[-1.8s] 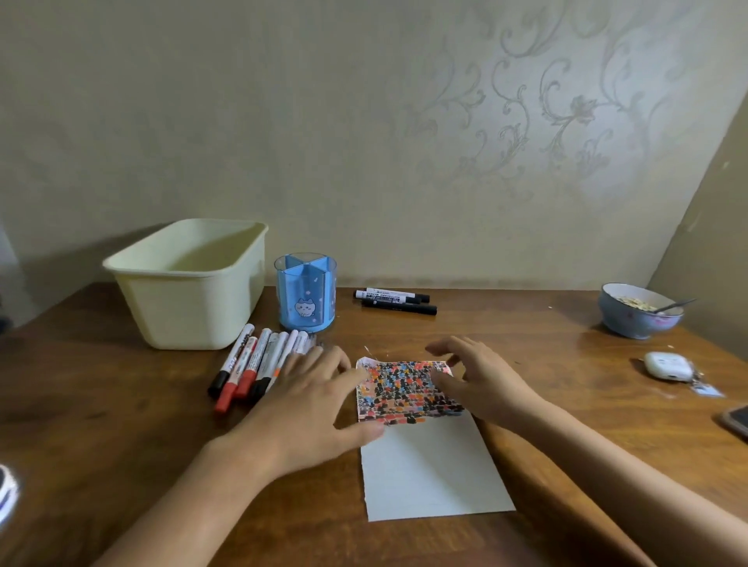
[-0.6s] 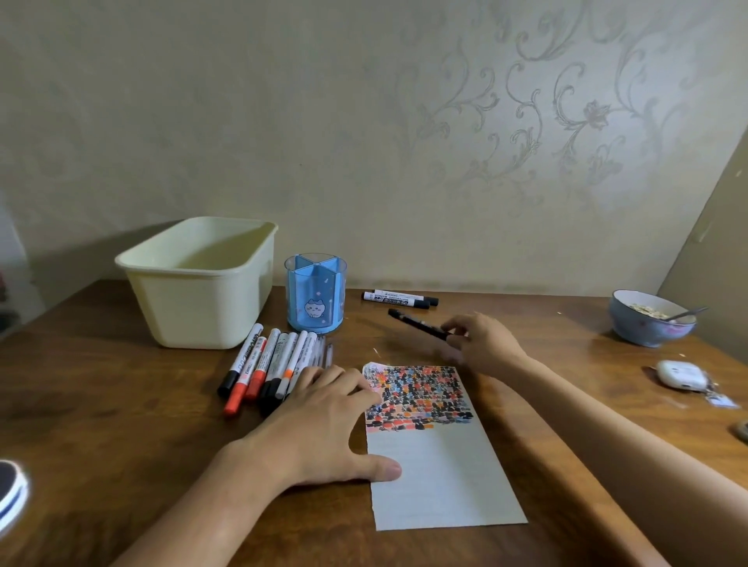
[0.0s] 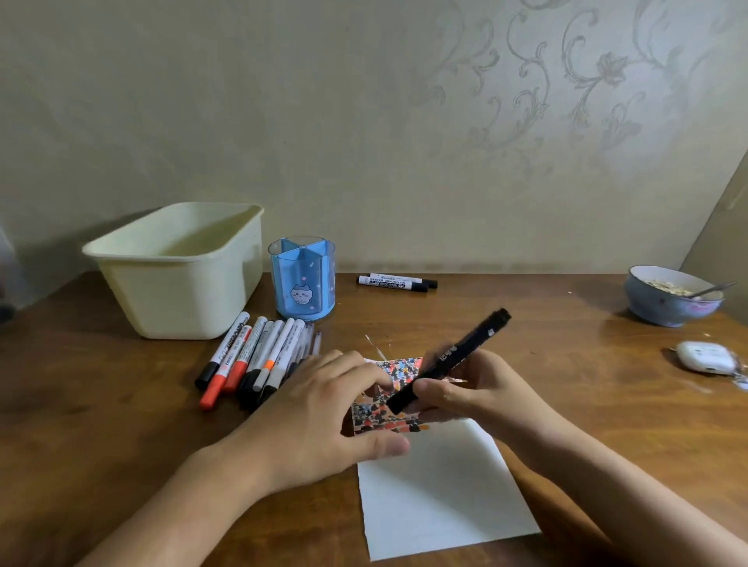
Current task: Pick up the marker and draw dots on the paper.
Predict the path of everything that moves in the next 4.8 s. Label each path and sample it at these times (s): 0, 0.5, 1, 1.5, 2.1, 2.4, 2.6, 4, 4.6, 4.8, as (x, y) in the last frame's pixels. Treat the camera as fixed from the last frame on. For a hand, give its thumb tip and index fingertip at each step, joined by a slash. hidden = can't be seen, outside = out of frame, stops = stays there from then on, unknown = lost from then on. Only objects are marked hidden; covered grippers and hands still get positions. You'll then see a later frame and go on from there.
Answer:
black permanent marker: (450, 360) (452, 386) (453, 387) (490, 363) (482, 373) (475, 376) stops
left hand: (416, 442)/(402, 379) (425, 419)/(409, 405) (410, 405)/(400, 419) (366, 375)/(374, 382) (398, 468)/(390, 384) stops
right hand: (413, 385)/(417, 377) (424, 371)/(413, 390) (430, 376)/(415, 399) (454, 371)/(446, 378) (438, 393)/(439, 392) (435, 399)/(439, 399) (436, 397)/(440, 401) (438, 401)/(447, 405) stops

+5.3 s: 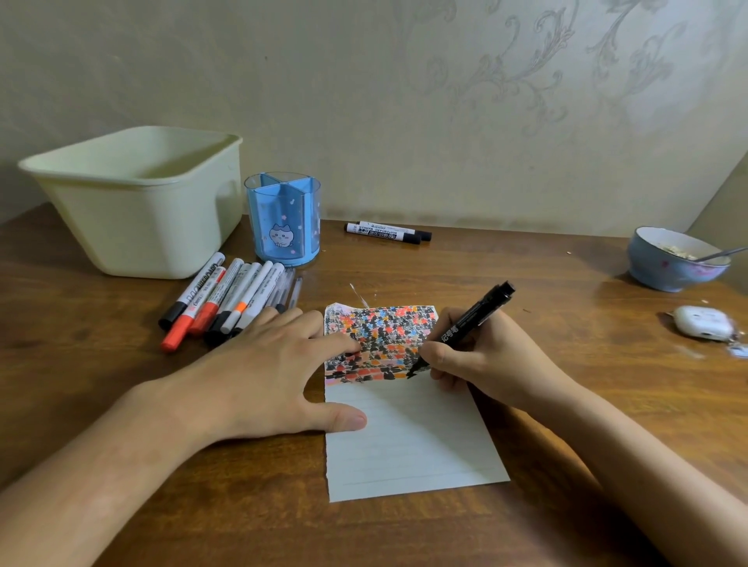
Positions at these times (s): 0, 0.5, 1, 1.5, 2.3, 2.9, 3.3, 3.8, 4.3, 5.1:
black permanent marker: (464, 327) (463, 327) (471, 321) (455, 313) (399, 328) (397, 329) (399, 327) (392, 319) (340, 289) (222, 278)
left hand: (374, 418)/(374, 333) (373, 420)/(374, 333) (376, 419)/(375, 329) (340, 327)/(366, 279) (354, 343)/(371, 309) (358, 336)/(351, 327) (359, 340)/(352, 331) (363, 333)/(356, 319) (327, 307)/(334, 298) (230, 272)/(236, 250)
right hand: (420, 348)/(431, 355) (419, 348)/(430, 354) (423, 343)/(431, 343) (441, 303)/(434, 308) (426, 312)/(407, 320) (422, 340)/(399, 318) (423, 336)/(401, 314) (419, 326)/(397, 310) (408, 320)/(413, 258) (408, 309)/(404, 277)

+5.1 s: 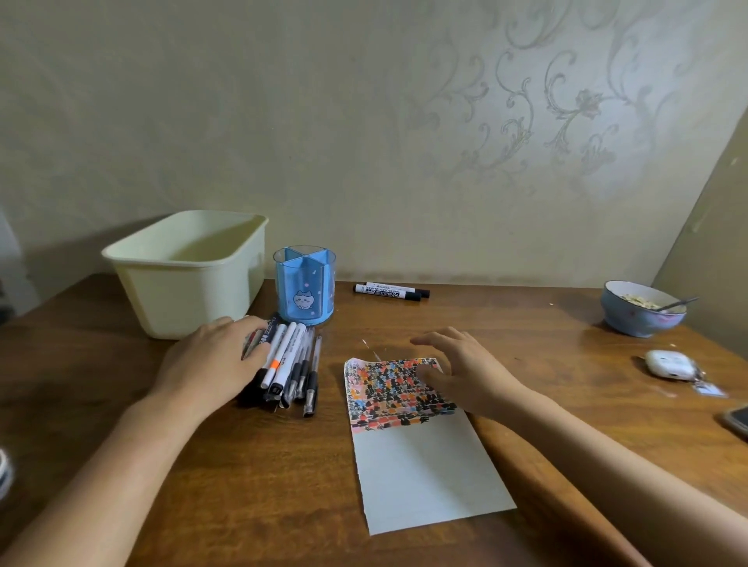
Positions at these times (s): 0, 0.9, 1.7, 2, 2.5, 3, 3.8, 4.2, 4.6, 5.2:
white whiteboard marker with black cap: (387, 292) (384, 296) (408, 322) (463, 345) (445, 385) (445, 388) (484, 370) (473, 365) (465, 371) (465, 370)
left hand: (267, 335)/(270, 315) (383, 461)/(374, 375) (381, 467)/(374, 377) (390, 449)/(385, 364) (396, 408)/(401, 400) (410, 399)/(387, 420) (395, 446)/(393, 388) (388, 463)/(381, 380) stops
right hand: (416, 361)/(410, 333) (399, 308)/(405, 286) (430, 339)/(429, 336) (439, 369)/(442, 366) (411, 379)/(413, 388) (418, 376)/(406, 397) (443, 383)/(446, 386) (433, 389)/(437, 389) (428, 396)/(435, 396) (428, 397)/(437, 399)

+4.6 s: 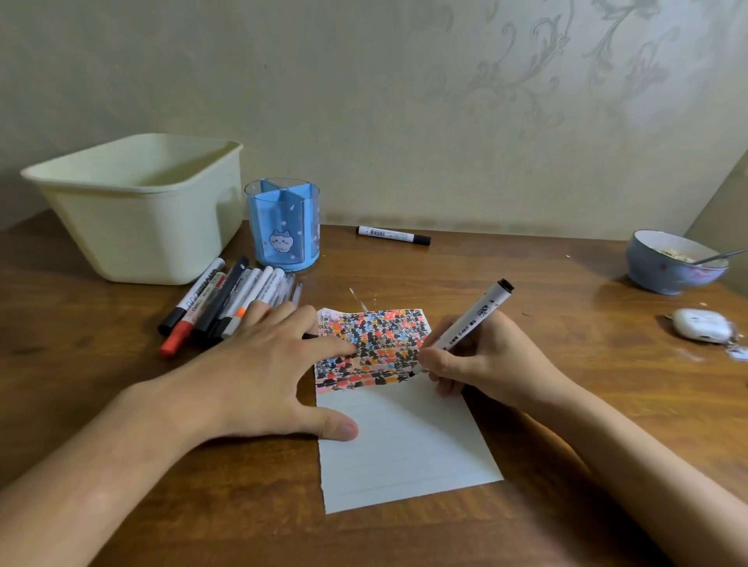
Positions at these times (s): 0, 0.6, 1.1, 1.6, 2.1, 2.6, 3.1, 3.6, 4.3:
white whiteboard marker with black cap: (464, 326) (464, 325) (462, 327) (463, 327) (466, 325) (469, 322) (470, 320) (473, 313) (464, 313)
left hand: (364, 431)/(366, 335) (364, 431)/(366, 337) (362, 432)/(365, 338) (363, 431)/(365, 338) (362, 431)/(364, 339) (362, 432)/(364, 339) (364, 431)/(368, 336) (368, 435)/(371, 337) (330, 329)/(363, 302)
right hand: (418, 353)/(427, 354) (419, 355)/(429, 357) (416, 357)/(427, 358) (417, 353)/(426, 356) (418, 353)/(430, 356) (419, 346)/(430, 352) (421, 347)/(433, 354) (422, 331)/(431, 342) (435, 312)/(430, 318)

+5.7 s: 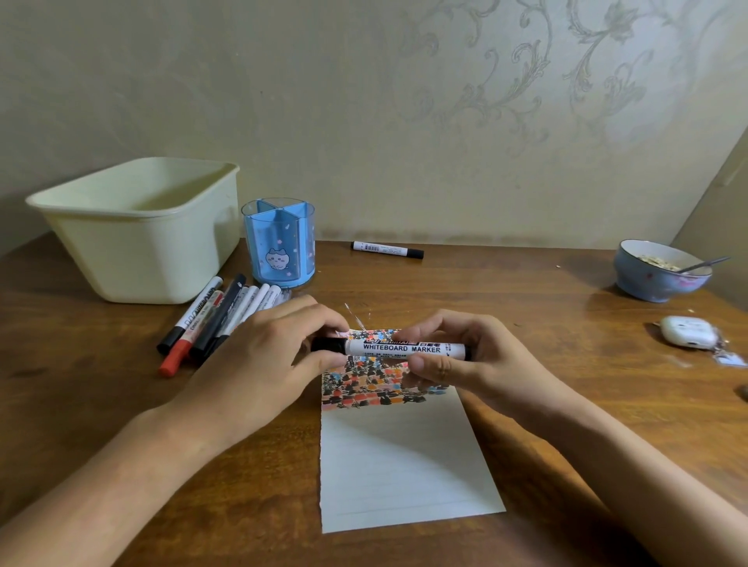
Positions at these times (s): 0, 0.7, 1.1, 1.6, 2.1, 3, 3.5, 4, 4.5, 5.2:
white whiteboard marker with black cap: (392, 348) (386, 346) (379, 349) (231, 273) (225, 299) (231, 318) stops
white whiteboard marker with black cap: (387, 249) (387, 249) (387, 249) (387, 249) (387, 249) (387, 249) (389, 256) (461, 309) (429, 349) (432, 362)
left hand: (346, 361)/(350, 334) (345, 354)/(335, 350) (357, 364)/(347, 350) (236, 289)/(240, 290) (232, 299)/(238, 307) (356, 440)/(354, 340) (352, 443)/(353, 343) (359, 449)/(355, 344) (387, 401)/(379, 363) (382, 381)/(362, 394)
right hand: (414, 363)/(401, 346) (404, 358)/(387, 335) (392, 354)/(379, 336) (415, 318)/(413, 291) (410, 334)/(400, 317) (400, 269)/(400, 242) (405, 261)/(408, 254) (428, 327)/(433, 326) (404, 334)/(389, 354) (411, 348)/(379, 373)

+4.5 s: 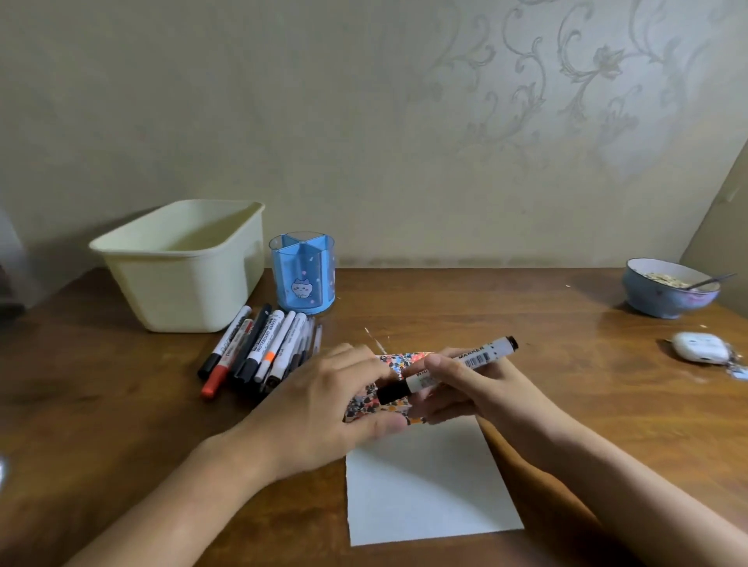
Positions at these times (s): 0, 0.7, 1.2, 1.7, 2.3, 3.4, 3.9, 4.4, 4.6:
white whiteboard marker with black cap: (448, 369) (451, 382) (493, 364) (491, 357) (487, 356) stops
left hand: (412, 418)/(402, 383) (406, 400)/(388, 413) (352, 352)/(365, 360) (384, 459)/(378, 372) stops
right hand: (424, 357)/(411, 375) (431, 369)/(402, 393) (461, 378)/(450, 368) (451, 381)/(453, 377) (447, 385)/(452, 384) (449, 388)/(454, 388) (448, 392)/(455, 390) stops

